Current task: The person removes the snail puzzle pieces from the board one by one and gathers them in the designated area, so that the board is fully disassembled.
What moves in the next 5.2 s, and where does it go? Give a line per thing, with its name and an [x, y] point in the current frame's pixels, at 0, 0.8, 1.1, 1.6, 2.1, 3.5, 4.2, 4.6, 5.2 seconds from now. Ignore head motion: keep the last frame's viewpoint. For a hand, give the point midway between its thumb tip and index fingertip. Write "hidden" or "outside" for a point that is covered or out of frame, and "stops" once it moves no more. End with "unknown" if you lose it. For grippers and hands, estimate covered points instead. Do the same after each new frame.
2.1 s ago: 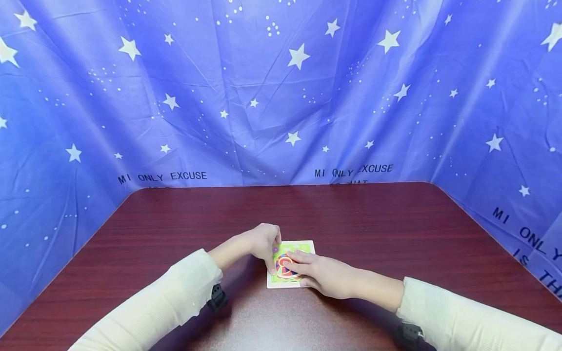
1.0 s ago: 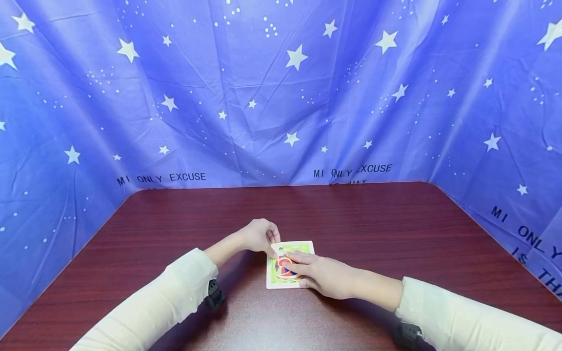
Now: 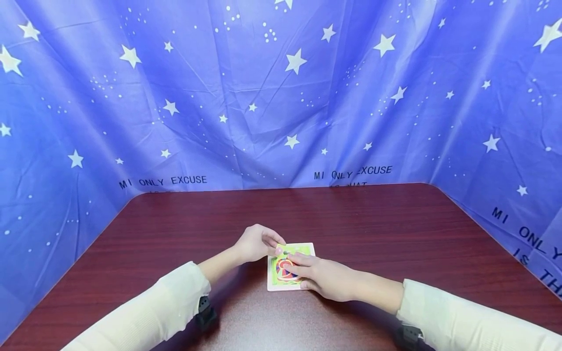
green and pink corner puzzle piece: [280, 250] [265, 251] [254, 251] [239, 249] [223, 246] [204, 246] stops
left hand: [287, 251] [269, 247] [258, 248] [243, 246] [226, 243] [207, 245] stops

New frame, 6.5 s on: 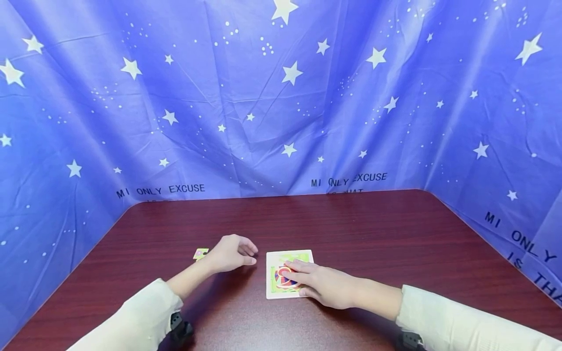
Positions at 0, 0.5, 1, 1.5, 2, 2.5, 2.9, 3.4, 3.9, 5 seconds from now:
green edge puzzle piece with two tabs: [289, 258] [289, 258] [289, 258] [289, 258] [290, 259] [291, 259] [292, 258] [291, 257] [292, 256] [248, 253]
left hand: [258, 259] [283, 263] [285, 263] [287, 261] [287, 261] [288, 260] [289, 259] [289, 261] [289, 258] [247, 250]

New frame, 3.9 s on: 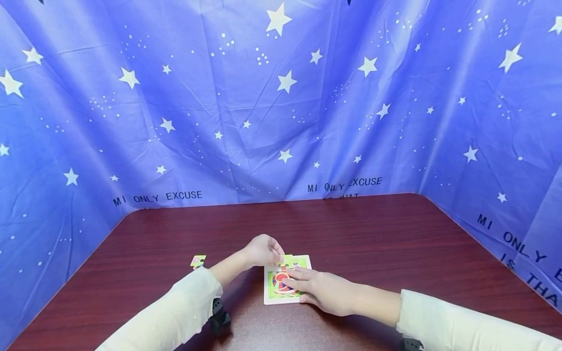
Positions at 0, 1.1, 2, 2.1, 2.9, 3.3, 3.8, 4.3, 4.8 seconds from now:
green edge puzzle piece with two tabs: [289, 260] [245, 257] [223, 259] [223, 259] stops
left hand: [286, 263] [244, 255] [222, 260] [222, 260] [220, 260] [219, 261] [227, 256] [259, 257] [284, 270]

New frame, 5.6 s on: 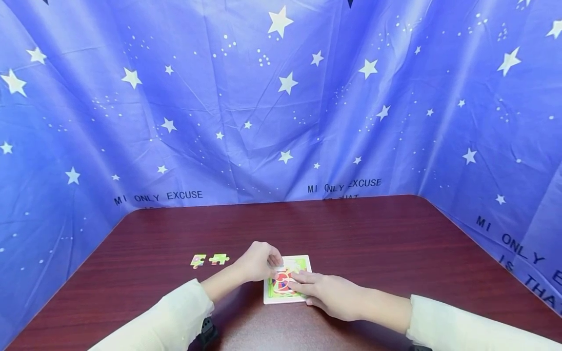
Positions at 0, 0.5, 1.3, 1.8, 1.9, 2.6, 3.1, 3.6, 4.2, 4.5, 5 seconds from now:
left hand: [284, 274] [296, 267] [304, 265] [304, 265] [304, 265] [305, 262] [302, 264] [306, 262] [310, 261] stops

